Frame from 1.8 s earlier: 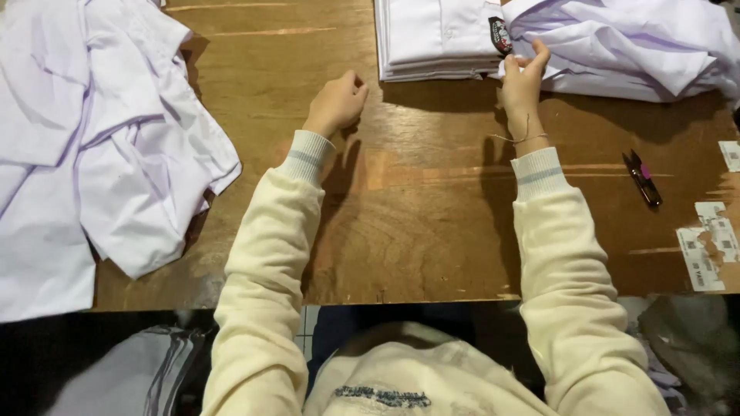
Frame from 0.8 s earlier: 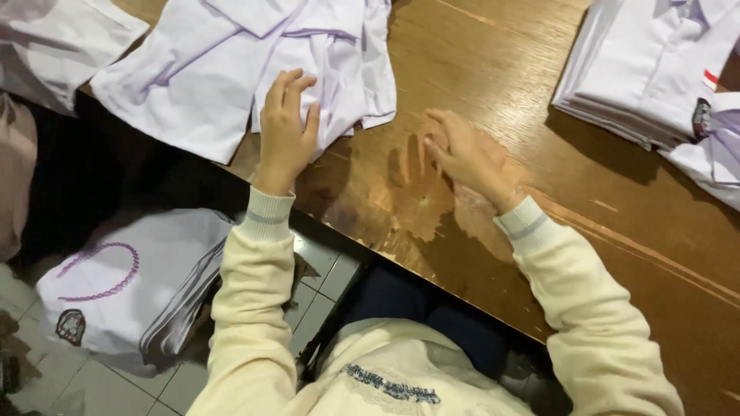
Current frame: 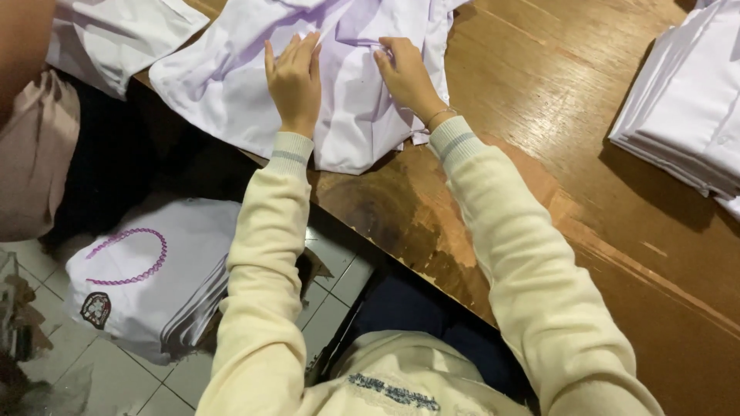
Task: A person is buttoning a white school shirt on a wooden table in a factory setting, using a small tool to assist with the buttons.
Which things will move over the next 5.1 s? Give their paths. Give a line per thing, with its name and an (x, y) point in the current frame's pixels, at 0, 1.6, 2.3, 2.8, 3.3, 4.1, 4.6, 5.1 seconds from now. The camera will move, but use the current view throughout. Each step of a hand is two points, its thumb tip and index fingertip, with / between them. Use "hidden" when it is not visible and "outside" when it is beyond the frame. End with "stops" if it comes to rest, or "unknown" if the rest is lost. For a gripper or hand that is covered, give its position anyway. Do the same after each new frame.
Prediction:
white school shirt with badge: (318, 69) (409, 138) (530, 209) (647, 243) (594, 245) (563, 251) (610, 261) (582, 267)
left hand: (318, 47)/(317, 35) outside (534, 41)/(530, 95) unknown
right hand: (378, 51)/(381, 40) (514, 79)/(482, 70) (590, 149)/(577, 118) outside (715, 210)/(718, 191) (605, 280)/(622, 276) outside (660, 274)/(685, 240)

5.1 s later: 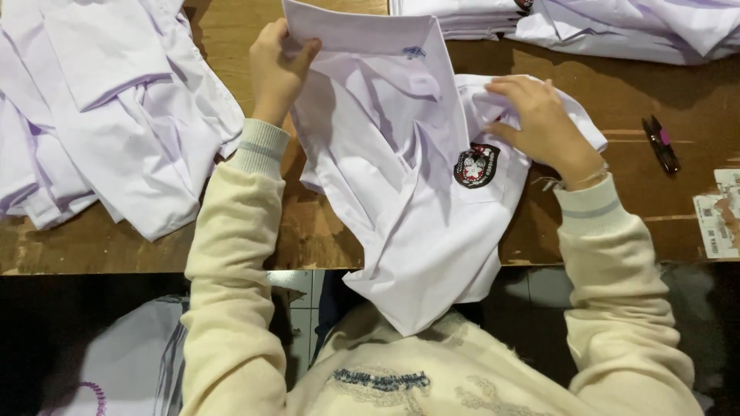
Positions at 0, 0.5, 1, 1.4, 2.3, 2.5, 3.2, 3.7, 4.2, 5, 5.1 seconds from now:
white school shirt with badge: (410, 168) (417, 166) (425, 179) (426, 173) (420, 175) (421, 171) (533, 249) (399, 150) (401, 169) stops
left hand: (319, 42)/(303, 42) (332, 34)/(310, 31) (401, 103)/(414, 95) (379, 84)/(372, 54) (401, 88)/(391, 65) (361, 111)/(342, 78) (444, 279)/(455, 234) (235, 73)/(232, 57) (296, 142)/(289, 130) (360, 308)/(353, 284) (360, 308)/(355, 284)
right hand: (492, 127)/(490, 86) (451, 98)/(459, 84) (471, 68)/(470, 69) (475, 66)/(474, 70) (453, 75)/(453, 77) (494, 56)/(488, 45) unknown

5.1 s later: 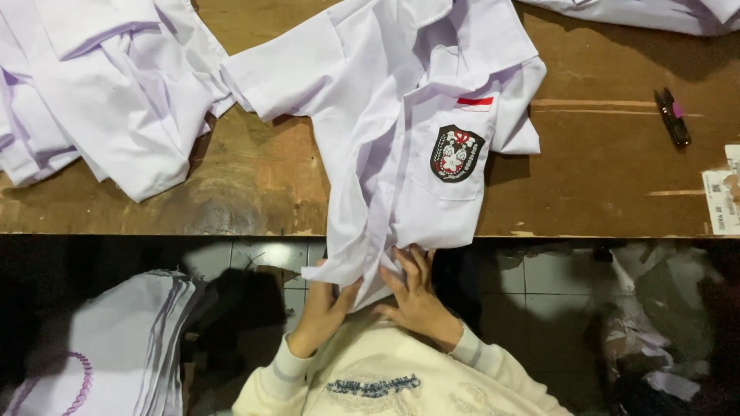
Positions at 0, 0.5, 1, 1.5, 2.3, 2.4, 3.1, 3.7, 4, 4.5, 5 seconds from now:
white school shirt with badge: (399, 133) (411, 157) (411, 163) (410, 144) (418, 146) (421, 146) (415, 141) (407, 155) (421, 146) (425, 149) (427, 145)
left hand: (356, 278)/(351, 254) (247, 256)/(238, 239) (324, 330)/(341, 295) (361, 227)/(361, 215) (417, 48)/outside (415, 42)/outside outside (478, 102)/(467, 55) (432, 45)/(432, 47) (424, 67)/(421, 61) (413, 47)/(416, 51)
right hand: (376, 307)/(383, 269) (600, 245)/(610, 248) (504, 318)/(472, 291) (454, 255)/(451, 237) (358, 274)/(367, 264) (362, 276)/(382, 286) (418, 289)/(414, 270) (560, 137)/(552, 102) (588, 99)/(581, 84) (647, 106)/(641, 98) (608, 67)/(600, 70)

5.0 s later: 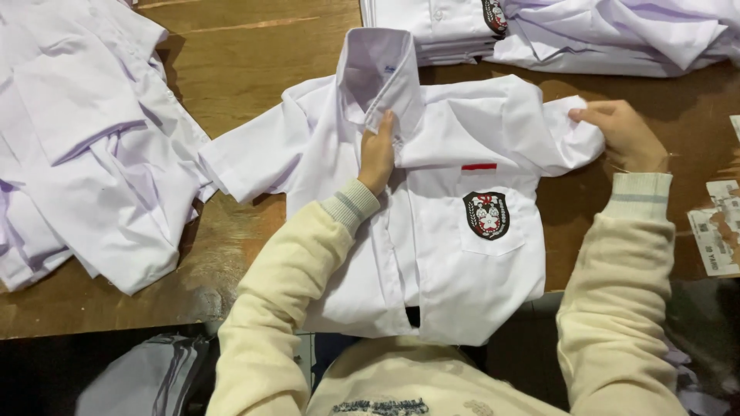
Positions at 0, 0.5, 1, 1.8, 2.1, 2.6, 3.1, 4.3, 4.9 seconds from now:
white school shirt with badge: (410, 196) (412, 189) (411, 187) (414, 183) (412, 183) (415, 186) (411, 185) (423, 182) (409, 185)
left hand: (385, 111)/(390, 109) (387, 93)/(387, 87) (397, 70)/(391, 89) (401, 80)/(401, 87) (400, 81)/(399, 97) (400, 80)/(401, 92) (415, 91)/(411, 74) (407, 44)/(397, 43) (272, 100)/(259, 94)
right hand: (577, 109)/(570, 111) (621, 89)/(624, 85) (611, 95)/(608, 88) (603, 110)/(621, 113) (612, 102)/(626, 110) (601, 163)/(594, 158) (639, 107)/(637, 109) (607, 84)/(621, 91) (540, 84)/(556, 66)

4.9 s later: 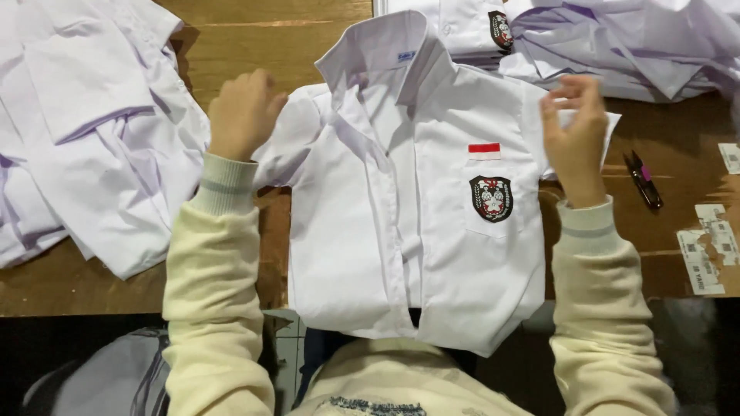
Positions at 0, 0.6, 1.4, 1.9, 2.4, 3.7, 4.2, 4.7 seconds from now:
left hand: (283, 98)/(271, 91) (221, 122)/(209, 111) (220, 133)/(200, 133) (192, 123)/(185, 127) (304, 326)/(269, 352) (261, 142)/(256, 137) (308, 100)/(293, 89) (295, 89)/(289, 81)
right hand: (543, 103)/(559, 87) (387, 122)/(391, 119) (356, 95)/(366, 88) (396, 75)/(405, 69) (394, 76)/(401, 74) (384, 93)/(399, 81) (391, 288)/(413, 282) (414, 321)/(426, 291)

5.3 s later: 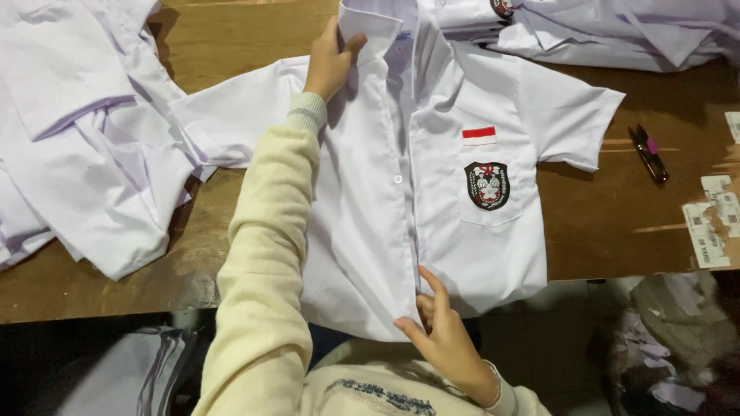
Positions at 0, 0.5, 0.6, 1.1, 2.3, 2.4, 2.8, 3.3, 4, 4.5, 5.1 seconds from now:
left hand: (366, 33)/(352, 27) (360, 24)/(344, 33) (364, 24)/(342, 31) (361, 43)/outside (414, 24)/(401, 18) (411, 22)/(402, 1) (305, 25)/outside (360, 47)/(333, 17) (363, 32)/(342, 24) (371, 47)/(352, 23) (364, 53)/outside
right hand: (399, 319)/(422, 268) (408, 336)/(412, 332) (411, 326)/(408, 319) (480, 340)/(467, 317) (514, 319)/(524, 323) (522, 320)/(532, 301) (502, 132)/(513, 107) (427, 34)/(437, 24) (428, 24)/(451, 40) (438, 29)/(447, 49) (435, 29)/(442, 34)

